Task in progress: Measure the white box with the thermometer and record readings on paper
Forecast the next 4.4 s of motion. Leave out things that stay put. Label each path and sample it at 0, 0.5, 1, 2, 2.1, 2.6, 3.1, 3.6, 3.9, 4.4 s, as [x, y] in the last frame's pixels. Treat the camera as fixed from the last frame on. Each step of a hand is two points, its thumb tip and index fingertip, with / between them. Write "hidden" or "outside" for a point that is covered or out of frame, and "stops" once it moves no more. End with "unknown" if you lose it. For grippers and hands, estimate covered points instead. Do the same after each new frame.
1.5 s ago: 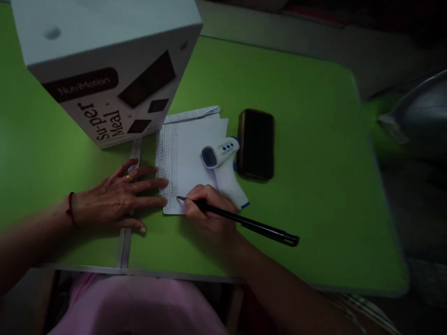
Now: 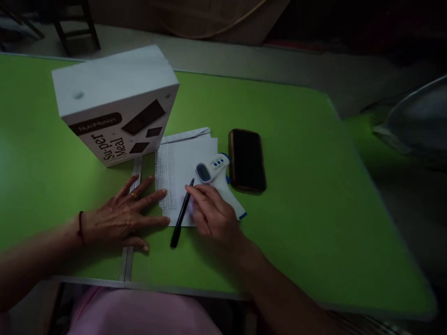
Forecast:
white Super Meal box: [117, 107] [117, 107] [117, 107] [160, 156] [161, 157] [163, 158] [162, 158] [163, 158] [163, 158] [138, 134]
black pen: [182, 213] [180, 201] [178, 188] [191, 206] stops
white and blue infrared thermometer: [219, 181] [219, 181] [219, 181] [218, 173] [219, 172] [209, 189] [200, 184] [199, 185] [214, 189] [216, 177]
right hand: [195, 205]/[182, 184] [181, 212]/[176, 196] [176, 210]/[177, 202] [208, 182]/[220, 168] [214, 182]/[224, 166] [196, 203]/[179, 193] [186, 202]/[179, 203] [184, 202]/[175, 198] [201, 209]/[194, 201] [207, 186]/[216, 175]

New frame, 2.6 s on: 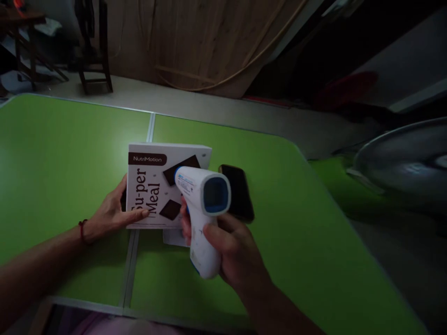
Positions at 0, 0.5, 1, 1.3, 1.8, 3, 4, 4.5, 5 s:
white Super Meal box: [166, 186] [166, 186] [166, 186] [166, 186] [148, 166] [136, 148] stops
black pen: [189, 233] [189, 233] [189, 233] [189, 233] [189, 233] hidden [224, 263] stops
white and blue infrared thermometer: [203, 214] [197, 211] [196, 211] [208, 215] [211, 206] [209, 210] stops
left hand: [150, 214]/[148, 181] [149, 216]/[147, 178] [151, 215]/[145, 180] [150, 213]/[143, 180] [140, 198]/[131, 175] [158, 257]/[169, 236] [156, 271]/[170, 239] stops
right hand: [193, 226]/[179, 217] [186, 226]/[179, 227] [184, 226]/[176, 222] [198, 232]/[192, 226] [204, 214]/[212, 205] unknown

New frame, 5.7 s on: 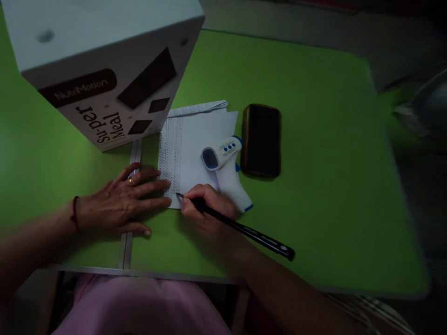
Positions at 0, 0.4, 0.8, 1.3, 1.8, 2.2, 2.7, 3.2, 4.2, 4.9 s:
white Super Meal box: [112, 73] [112, 73] [112, 73] [112, 73] [112, 73] [112, 73] [112, 73] [107, 83] [154, 139] [156, 140]
black pen: [234, 224] [241, 221] [239, 225] [240, 222] [238, 223] [197, 213] [168, 200] [166, 184] [171, 210] [171, 210]
white and blue infrared thermometer: [226, 167] [226, 167] [226, 167] [226, 167] [226, 167] [226, 167] [226, 167] [226, 167] [279, 166] [216, 166]
left hand: [155, 238]/[170, 203] [156, 236]/[170, 202] [156, 236]/[170, 202] [156, 237]/[170, 202] [156, 236]/[170, 203] [156, 238]/[169, 203] [150, 217]/[163, 200] [105, 138]/[78, 102] [124, 161]/[113, 140] [128, 164]/[115, 139]
right hand: [187, 198]/[188, 206] [189, 199]/[189, 207] [191, 198]/[192, 207] [191, 197]/[191, 206] [189, 198]/[189, 207] [193, 189]/[179, 178] [152, 236]/[159, 227] [176, 210]/[173, 214] [245, 184]/[236, 169] [195, 191]/[183, 186]

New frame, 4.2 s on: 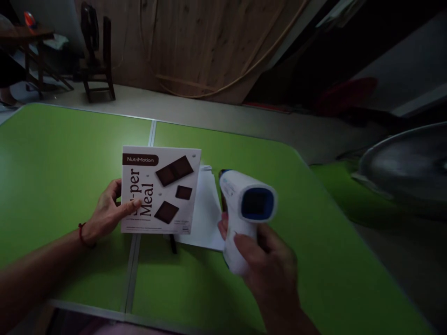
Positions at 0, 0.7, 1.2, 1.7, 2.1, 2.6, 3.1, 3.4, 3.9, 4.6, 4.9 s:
white Super Meal box: [160, 190] [162, 191] [162, 191] [163, 190] [134, 164] [130, 157] [133, 152] stops
black pen: [172, 243] [172, 243] [172, 243] [172, 243] [172, 243] [172, 243] [191, 207] [183, 215] [207, 216] [223, 243] [225, 243]
white and blue infrared thermometer: [243, 216] [199, 211] [199, 212] [153, 249] [207, 199] [207, 201] [208, 206] stops
left hand: [141, 203]/[132, 187] [143, 205]/[133, 187] [144, 205]/[134, 187] [143, 204]/[133, 183] [125, 180]/[115, 172] [124, 177]/[117, 172] [154, 217]/[154, 195] [169, 238]/[176, 204] [170, 242]/[174, 217] [169, 255]/[173, 241] [166, 255]/[174, 242]
right hand: [222, 226]/[219, 216] [186, 226]/[179, 224] [187, 228]/[179, 226] [148, 291]/[142, 239] [202, 208]/[202, 198] [195, 215]/[194, 205] [195, 219]/[184, 205] [183, 229]/[178, 209] [199, 231]/[192, 208] [193, 229]/[196, 230] [189, 235]/[188, 232]

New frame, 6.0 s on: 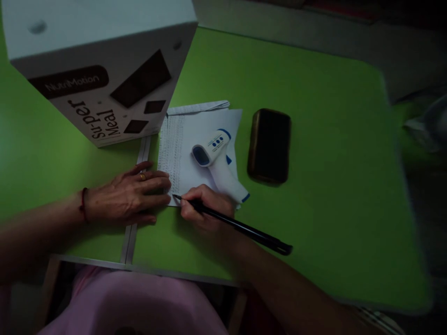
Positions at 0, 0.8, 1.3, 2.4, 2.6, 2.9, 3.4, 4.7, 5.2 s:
black pen: [232, 221] [233, 221] [235, 221] [241, 220] [243, 219] [240, 219] [239, 220] [238, 217] [248, 223]
right hand: [184, 201]/[183, 208] [188, 201]/[188, 211] [188, 199]/[188, 207] [191, 200]/[193, 211] [192, 197]/[194, 208] [191, 198]/[190, 208] [190, 198]/[190, 207] [189, 197]/[190, 206] [193, 194]/[192, 201]

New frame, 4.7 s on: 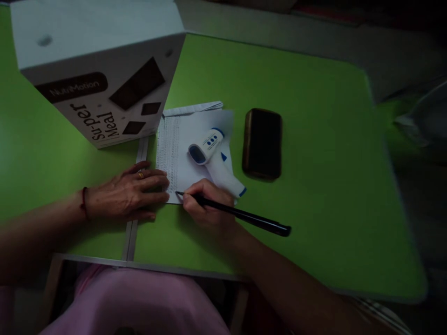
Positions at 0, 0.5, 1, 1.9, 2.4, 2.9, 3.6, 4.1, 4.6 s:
white Super Meal box: [103, 74] [103, 74] [103, 74] [156, 142] [154, 145] [156, 144] stops
black pen: [233, 210] [241, 214] [196, 205] [165, 221] stops
white and blue infrared thermometer: [213, 159] [213, 159] [213, 159] [210, 163] [293, 158] [203, 173] [203, 175] [201, 174] [237, 175]
right hand: [187, 194]/[188, 203] [191, 191]/[190, 198] [198, 187]/[179, 176] [197, 173]/[212, 155] [242, 186]/[239, 163] [189, 187]/[175, 184] [192, 188]/[174, 185] [189, 188]/[174, 191] [225, 182]/[212, 176]

